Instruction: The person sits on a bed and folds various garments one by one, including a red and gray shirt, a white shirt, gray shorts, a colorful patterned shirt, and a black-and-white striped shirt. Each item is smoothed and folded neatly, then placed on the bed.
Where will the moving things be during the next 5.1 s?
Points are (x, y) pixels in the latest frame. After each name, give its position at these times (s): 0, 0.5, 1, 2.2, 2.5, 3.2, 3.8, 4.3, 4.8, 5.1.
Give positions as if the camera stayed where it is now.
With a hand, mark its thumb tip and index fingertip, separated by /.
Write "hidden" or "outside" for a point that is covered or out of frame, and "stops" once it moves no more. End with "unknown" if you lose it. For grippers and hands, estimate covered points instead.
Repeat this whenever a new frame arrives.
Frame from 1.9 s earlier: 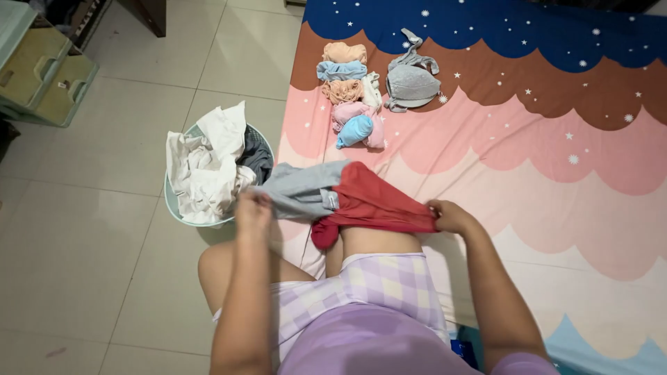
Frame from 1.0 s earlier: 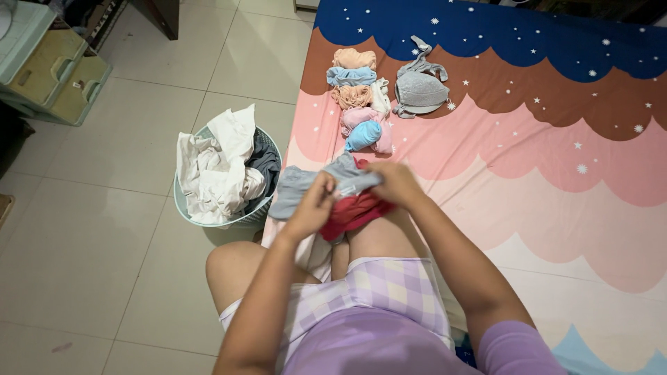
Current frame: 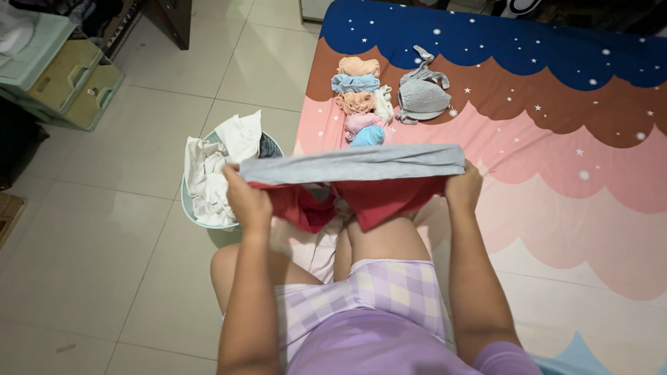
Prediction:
gray and red garment: (352, 181) (357, 169) (356, 197) (353, 215) (354, 213) (355, 212) (352, 212) (359, 207) (358, 214) (356, 214)
left hand: (251, 183)/(241, 167) (253, 169)/(241, 160) (284, 205)/(288, 202) (254, 213)/(260, 206) (257, 202)/(265, 194) (371, 208)/(368, 215) (366, 201)/(364, 196) (349, 197)/(343, 200) (290, 198)/(289, 196) (282, 213)/(288, 197)
right hand: (453, 161)/(446, 163) (469, 145)/(475, 139) (439, 183)/(422, 192) (446, 204)/(452, 186) (443, 199)/(450, 184) (432, 195)/(434, 184) (433, 198)/(434, 189) (447, 212)/(446, 200) (437, 227)/(421, 204) (439, 223)/(422, 218)

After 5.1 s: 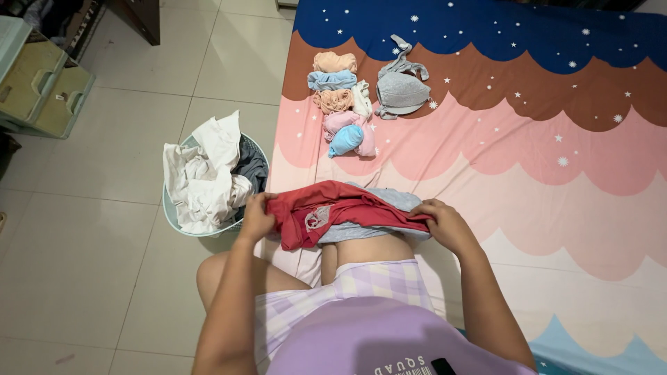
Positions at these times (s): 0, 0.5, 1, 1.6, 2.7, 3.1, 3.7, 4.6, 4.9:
gray and red garment: (344, 213) (346, 207) (368, 189) (332, 196) (338, 200) (335, 225) (351, 196) (447, 177) (421, 193)
left hand: (269, 215)/(274, 198) (257, 197)/(255, 195) (259, 201)/(263, 197) (245, 203)/(237, 184) (187, 205)/(201, 205) (187, 220)/(166, 231) (340, 187)/(340, 177) (400, 189)/(409, 152) (383, 212)/(392, 203)
right hand: (428, 218)/(411, 214) (436, 204)/(437, 174) (456, 184)/(471, 153) (447, 216)/(420, 167) (484, 174)/(470, 172) (477, 215)/(510, 195) (373, 183)/(387, 186) (515, 206)/(507, 173) (461, 246)/(464, 225)

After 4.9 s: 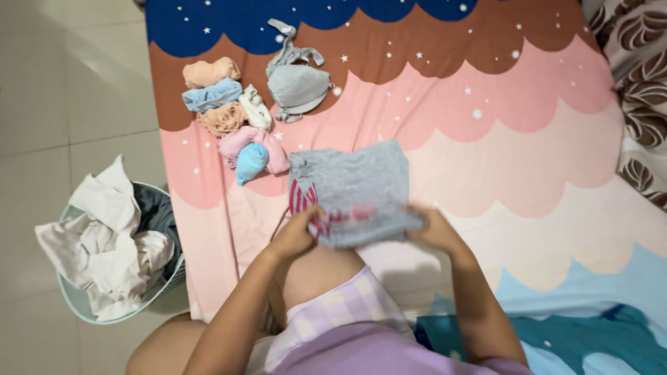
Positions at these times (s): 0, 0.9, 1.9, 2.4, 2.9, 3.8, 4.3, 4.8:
gray and red garment: (350, 194) (337, 134) (346, 128) stops
white garment: (104, 242) (104, 242) (111, 247) (109, 272) (205, 299) (194, 316) (186, 346) (180, 353)
left hand: (318, 230)/(323, 217) (302, 148)/(288, 136) (159, 271)/(151, 262) outside (96, 325)/(81, 319) outside outside outside
right hand: (404, 233)/(401, 210) (366, 130)/(383, 114) (202, 270)/(177, 261) (188, 273)/(166, 250) (304, 239)/(299, 235) (209, 250)/(209, 242) (139, 321)/(101, 254) (218, 260)/(207, 240)

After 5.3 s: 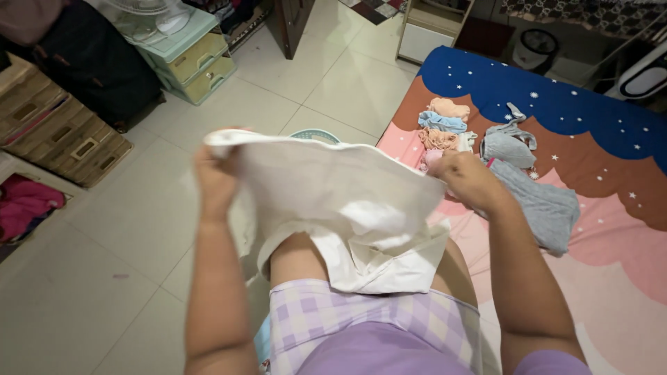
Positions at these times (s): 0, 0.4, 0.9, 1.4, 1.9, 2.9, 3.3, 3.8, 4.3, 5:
white garment: (339, 208) (339, 235) (346, 234) (332, 224) (309, 164) (312, 96) (280, 105) (240, 135) (128, 81) (272, 277)
left hand: (238, 140)/(241, 135) (387, 184)/(384, 157) (352, 207)/(345, 190) (195, 160)/(188, 153) (151, 106)/(132, 71) (179, 44)/outside (250, 108)/(195, 70) (143, 114)/(115, 82) outside (162, 257)/(180, 232)
right hand: (421, 168)/(424, 178) (352, 233)/(344, 201) (374, 191)/(384, 193) (400, 238)/(400, 225) (403, 71)/(402, 70) outside (382, 83)/(361, 92) (324, 124)/(289, 140) (276, 87)/(260, 23) (365, 252)/(356, 239)

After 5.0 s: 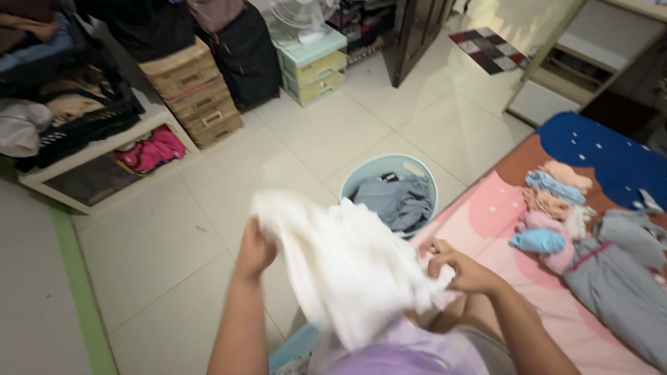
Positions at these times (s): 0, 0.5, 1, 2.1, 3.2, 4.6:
white garment: (344, 266) (354, 246) (368, 297) (349, 260) (377, 258) outside
left hand: (270, 212)/(283, 198) (317, 258)/(322, 265) (310, 327)/(319, 325) (306, 235)/(303, 242) (357, 238)/(350, 226) outside
right hand: (434, 278)/(428, 261) (415, 237)/(407, 241) (483, 263)/(470, 270) (375, 233)/(389, 239) (439, 269)/(433, 255) outside

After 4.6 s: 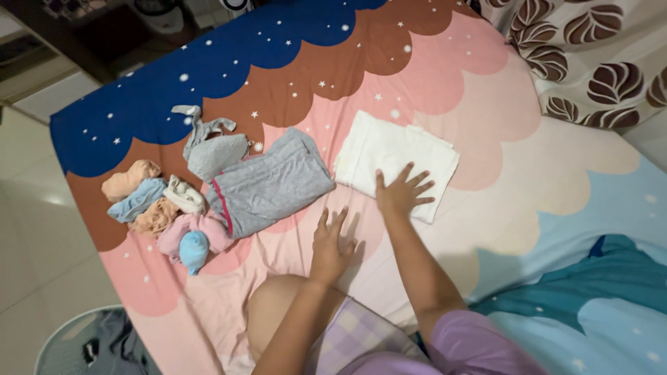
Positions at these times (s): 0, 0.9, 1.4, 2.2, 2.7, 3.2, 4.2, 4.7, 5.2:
white garment: (396, 165) (393, 153) (391, 147) (391, 147) (391, 147) (391, 147) (391, 147) (391, 147) hidden
blue denim shorts: (109, 349) (109, 349) (119, 374) outside outside outside outside outside outside
left hand: (354, 243)/(344, 210) (143, 369)/outside outside outside outside outside outside outside unknown
right hand: (374, 176)/(409, 162) outside outside outside outside outside outside outside outside

